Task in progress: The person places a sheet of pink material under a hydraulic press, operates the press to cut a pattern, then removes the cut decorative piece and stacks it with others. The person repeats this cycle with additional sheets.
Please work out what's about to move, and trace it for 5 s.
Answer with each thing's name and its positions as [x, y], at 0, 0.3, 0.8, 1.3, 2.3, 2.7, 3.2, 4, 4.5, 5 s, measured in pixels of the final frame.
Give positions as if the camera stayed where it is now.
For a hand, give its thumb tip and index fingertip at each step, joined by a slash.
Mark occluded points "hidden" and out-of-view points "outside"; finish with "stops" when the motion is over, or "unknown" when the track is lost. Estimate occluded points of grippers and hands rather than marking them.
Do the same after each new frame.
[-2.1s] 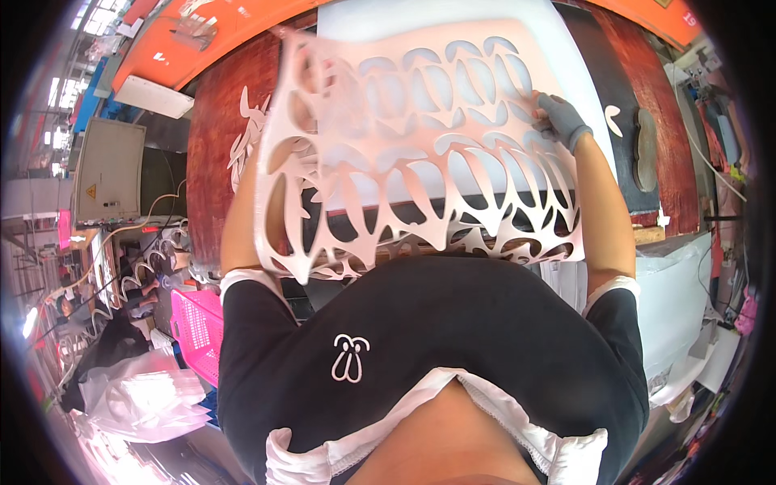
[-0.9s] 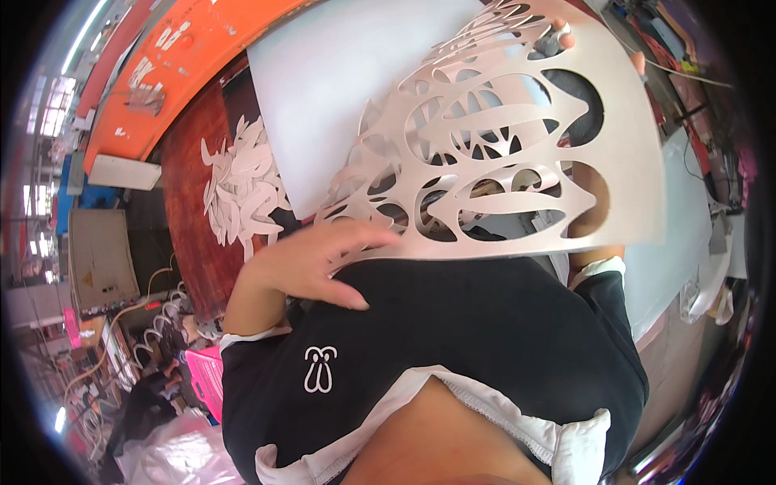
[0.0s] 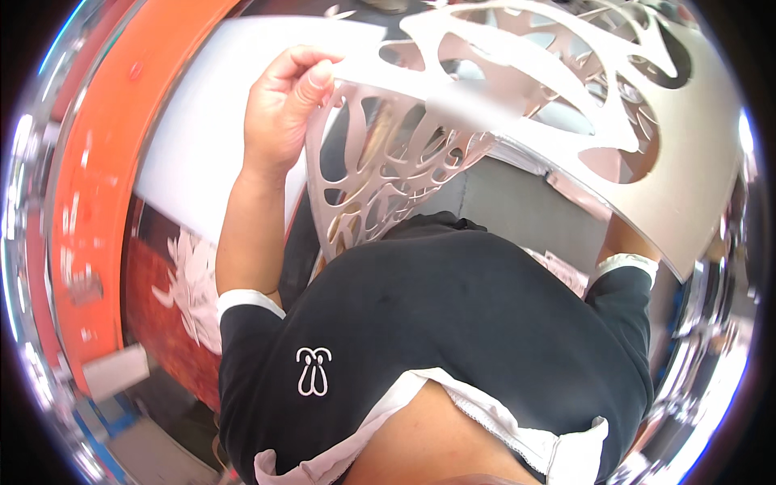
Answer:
pink perforated sheet: [497, 109] [554, 158] [618, 222] [552, 246] [596, 242] [612, 223] [560, 214] [522, 195] [532, 204] [631, 253]
pink partly cut sheet: hidden [548, 322] [548, 322] [548, 322] [548, 322] [548, 322] [548, 322] [541, 310] [561, 323] [588, 347]
left hand: [324, 70]/[340, 59] [474, 84]/[479, 63] [579, 186]/[587, 179] [653, 191]/[642, 203] [640, 236]/[640, 236] [641, 235]/[640, 234] [612, 192]/[606, 195] [562, 209]/[557, 209] [577, 206]/[573, 207] [680, 256]/[669, 256]
right hand: [643, 60]/[631, 60] [651, 122]/[643, 125] [664, 181]/[660, 181] [577, 329]/[584, 357] [610, 291]/[607, 296] [629, 235]/[628, 235] [567, 342]/[558, 343] [522, 361]/[512, 371] [557, 354]/[551, 349] [573, 372]/[568, 368]

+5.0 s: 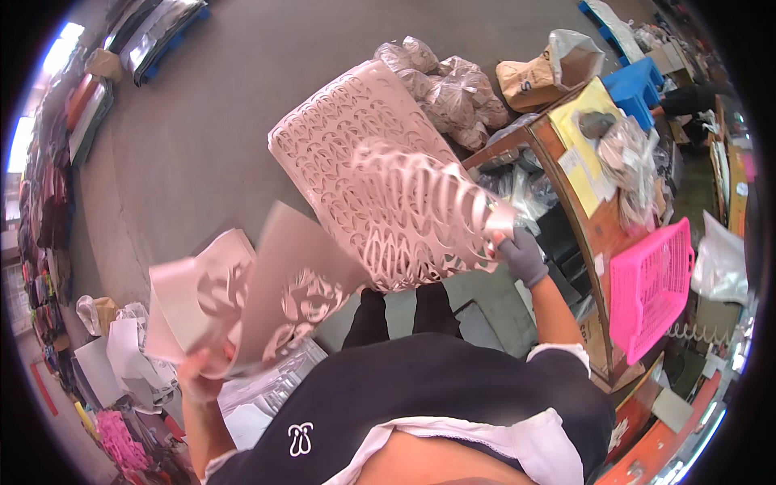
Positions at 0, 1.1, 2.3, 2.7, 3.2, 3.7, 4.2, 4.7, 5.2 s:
pink perforated sheet: [267, 297] [467, 312] [393, 128] [394, 176] [394, 176] [400, 173] [400, 187] [401, 161] [412, 177]
pink partly cut sheet: [424, 212] [511, 389] [498, 316] [492, 337] [471, 336] [458, 358] [458, 370] [458, 347] [464, 350]
left hand: [201, 352]/[221, 340] [498, 347]/[508, 294] [305, 87]/[315, 98] [290, 149]/[284, 149] [373, 183]/[367, 174] [379, 126]/[367, 113] [353, 150]/[347, 151] [377, 122]/[366, 115] [382, 263]/[376, 265]
right hand: [495, 236]/[490, 239] [544, 430]/[542, 425] [550, 381]/[549, 375] [536, 388]/[535, 383] [516, 408]/[514, 406] [504, 421]/[500, 425] [504, 425]/[502, 429] [498, 421]/[497, 429] [500, 401]/[502, 402]

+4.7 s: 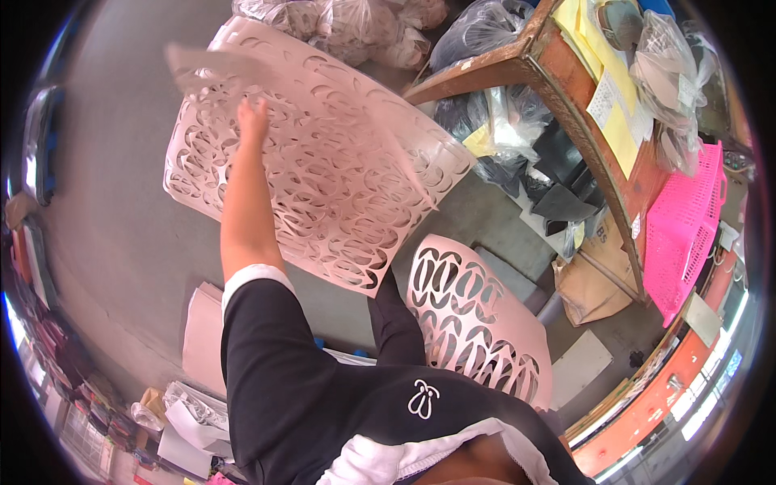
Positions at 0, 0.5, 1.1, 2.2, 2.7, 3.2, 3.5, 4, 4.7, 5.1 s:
pink perforated sheet: [309, 164] [338, 169] [338, 169] hidden hidden hidden hidden hidden hidden hidden
pink partly cut sheet: [475, 321] [489, 348] [580, 417] outside [560, 474] [577, 441] [563, 427] [564, 428] [559, 435] [558, 435]
left hand: [261, 106]/[245, 103] [354, 276]/[349, 277] [596, 302]/[587, 316] [632, 475]/[628, 472] [615, 463]/[608, 458] [631, 429]/[636, 418] [583, 420]/[591, 421] [559, 435]/[562, 435] [562, 428]/[566, 430] [563, 427]/[567, 429]
right hand: [533, 413]/[534, 414] [531, 409]/[534, 401] outside/[531, 484] outside outside [511, 473]/[508, 472] [510, 463]/[507, 462] [513, 462]/[513, 462] [491, 469]/[482, 478] [492, 470]/[484, 476]

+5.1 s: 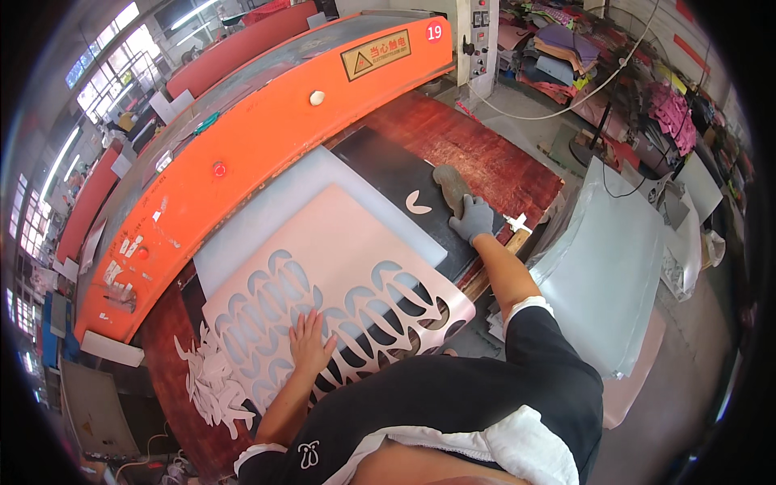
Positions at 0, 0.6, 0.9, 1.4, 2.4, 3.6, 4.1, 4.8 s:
pink partly cut sheet: [333, 297] [314, 311] [318, 317] [314, 318] [315, 313] [337, 348] [364, 346] [358, 351]
dark sole-shaped cutting die: [452, 190] [336, 220] [327, 244] [336, 245] stops
red sliding press table with white cutting board: [321, 255] [321, 255] [321, 255] [321, 255] [326, 278] [334, 306] [359, 306] [352, 315]
left hand: [334, 339]/[319, 316] [339, 335]/[323, 313] [341, 335]/[325, 313] [343, 336]/[326, 313] [334, 348]/[327, 334] [308, 412]/[299, 411] [295, 401]/[290, 402] [290, 398]/[285, 403]
right hand: [454, 219]/[467, 198] [353, 259]/[356, 229] [331, 283]/[332, 252] [342, 289]/[334, 259] [430, 298]/[434, 285] [430, 291]/[434, 279] [475, 201]/[467, 200] [452, 260]/[454, 256]

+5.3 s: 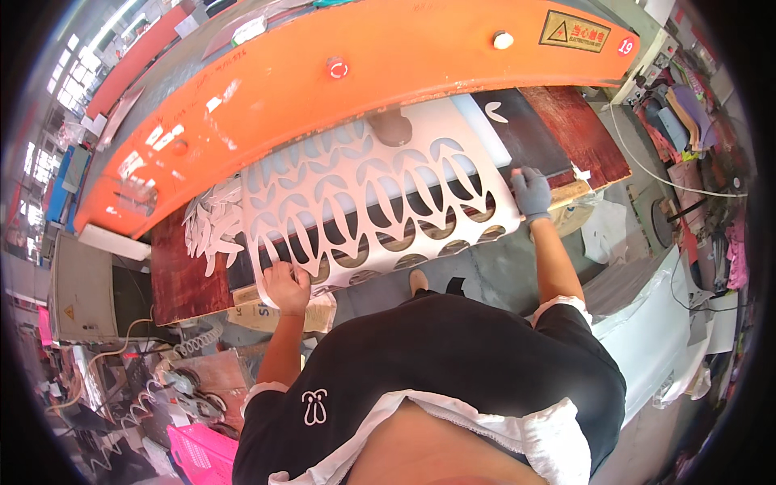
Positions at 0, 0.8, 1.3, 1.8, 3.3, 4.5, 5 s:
pink partly cut sheet: [376, 200] [380, 276] [386, 268] [363, 213] [382, 188] [411, 295] [412, 298]
dark sole-shaped cutting die: [389, 125] [455, 153] [457, 158] [427, 120] hidden [525, 170] [583, 224]
red sliding press table with white cutting board: [376, 176] [391, 244] [399, 244] [373, 183] [403, 162] [392, 255] [392, 255]
left hand: [298, 268]/[292, 271] [338, 379]/[332, 380] [338, 372]/[332, 371] [302, 295]/[299, 296] [296, 231]/[292, 234] [291, 337]/[278, 332] [272, 300]/[277, 303]
right hand: [511, 172]/[514, 176] [460, 222]/[476, 190] [466, 222]/[480, 188] [439, 143]/[455, 119] [494, 159]/[500, 167] [533, 206]/[537, 193] [569, 228]/[577, 211]

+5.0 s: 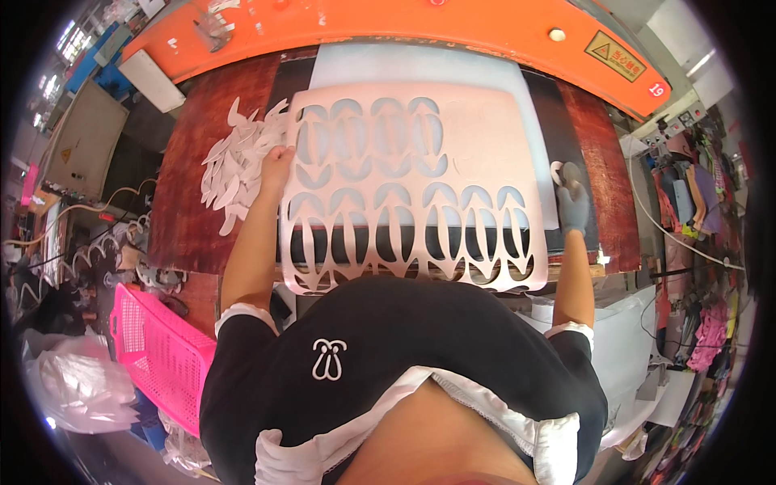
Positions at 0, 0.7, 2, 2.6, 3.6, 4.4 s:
pink partly cut sheet: [412, 192] [394, 193] [351, 185] [363, 175] [381, 180] [387, 169]
small pink cut-out pieces: hidden hidden [401, 149] [421, 171] [427, 218] [361, 237]
left hand: [290, 149]/[291, 156] [256, 196]/[250, 201] [420, 176]/[418, 178] [405, 163]/[412, 159] [434, 190]/[440, 188] [385, 208]/[398, 207]
right hand: [560, 191]/[570, 183] [488, 131]/[492, 136] [447, 175]/[430, 177] [473, 147]/[445, 150] [498, 175]/[487, 177] [520, 172]/[494, 173]

